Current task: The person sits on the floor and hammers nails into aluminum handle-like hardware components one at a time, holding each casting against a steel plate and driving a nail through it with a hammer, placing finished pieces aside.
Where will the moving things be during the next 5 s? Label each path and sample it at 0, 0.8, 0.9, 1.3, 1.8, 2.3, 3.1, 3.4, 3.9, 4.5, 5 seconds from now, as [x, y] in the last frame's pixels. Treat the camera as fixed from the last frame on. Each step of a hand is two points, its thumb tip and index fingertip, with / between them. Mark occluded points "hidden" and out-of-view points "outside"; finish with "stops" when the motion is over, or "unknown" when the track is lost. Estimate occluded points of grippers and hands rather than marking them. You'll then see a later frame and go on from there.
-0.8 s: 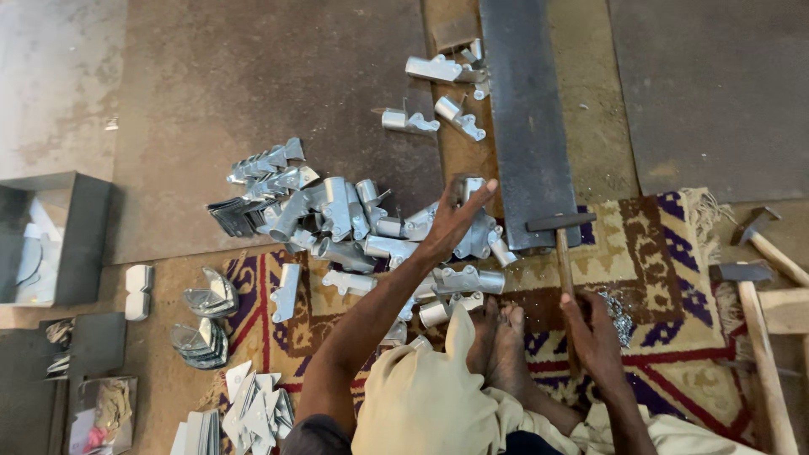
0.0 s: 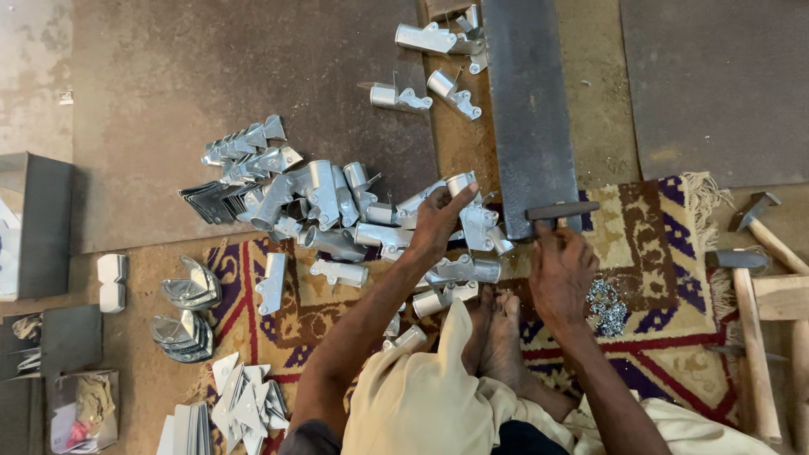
wooden-handled steel hammer: [564, 230] [576, 266] [574, 267] [556, 259] [572, 262] [572, 273] [576, 268] [580, 255] [638, 297] [563, 254] [563, 254]
aluminum handle casting: [473, 214] [513, 218] [513, 219] [516, 218] [516, 221] [515, 220] [516, 222] [515, 222] [511, 212] [465, 199] [484, 210]
left hand: [473, 190]/[469, 196] [517, 198]/[505, 211] [519, 199]/[504, 213] [522, 200]/[503, 213] [523, 202]/[504, 214] [523, 202]/[502, 215] [522, 204]/[500, 213] [521, 201]/[500, 211] [518, 189]/[496, 199] [450, 174]/[449, 181] [473, 190]/[489, 200]
right hand: [537, 249]/[546, 227] [579, 301]/[572, 323] [578, 304]/[571, 327] [567, 300]/[572, 317] [576, 303]/[578, 310] [570, 303]/[584, 309] [575, 302]/[585, 314] [578, 299]/[596, 298] [590, 308]/[590, 321] [591, 287]/[585, 294] [612, 314]/[621, 313]

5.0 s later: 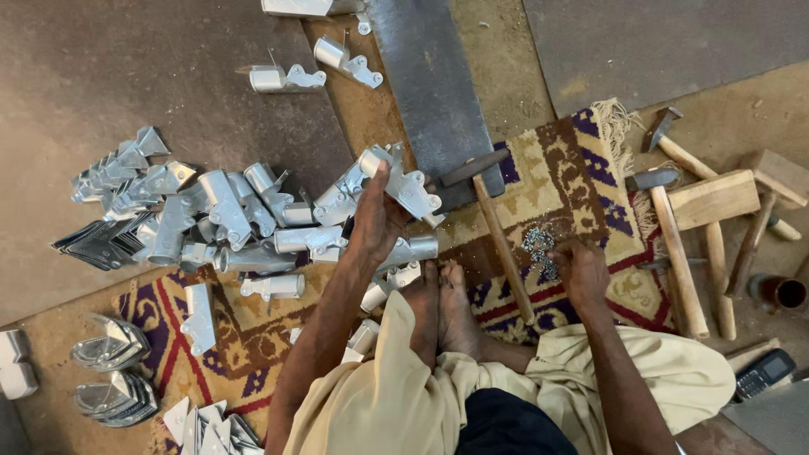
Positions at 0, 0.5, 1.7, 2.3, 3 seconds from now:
wooden-handled steel hammer: [489, 212] [489, 212] [489, 212] [509, 219] [511, 212]
aluminum handle casting: [401, 183] [395, 184] [402, 177] [422, 172] [423, 168]
left hand: [382, 166]/[405, 170] [381, 170]/[393, 164] [392, 169]/[393, 168] [414, 164]/[413, 166] [421, 161]/[415, 171]
right hand: [549, 253]/[557, 250] [552, 270]/[560, 266] [484, 237]/[509, 220] [515, 251]/[512, 272] [505, 257]/[518, 262]

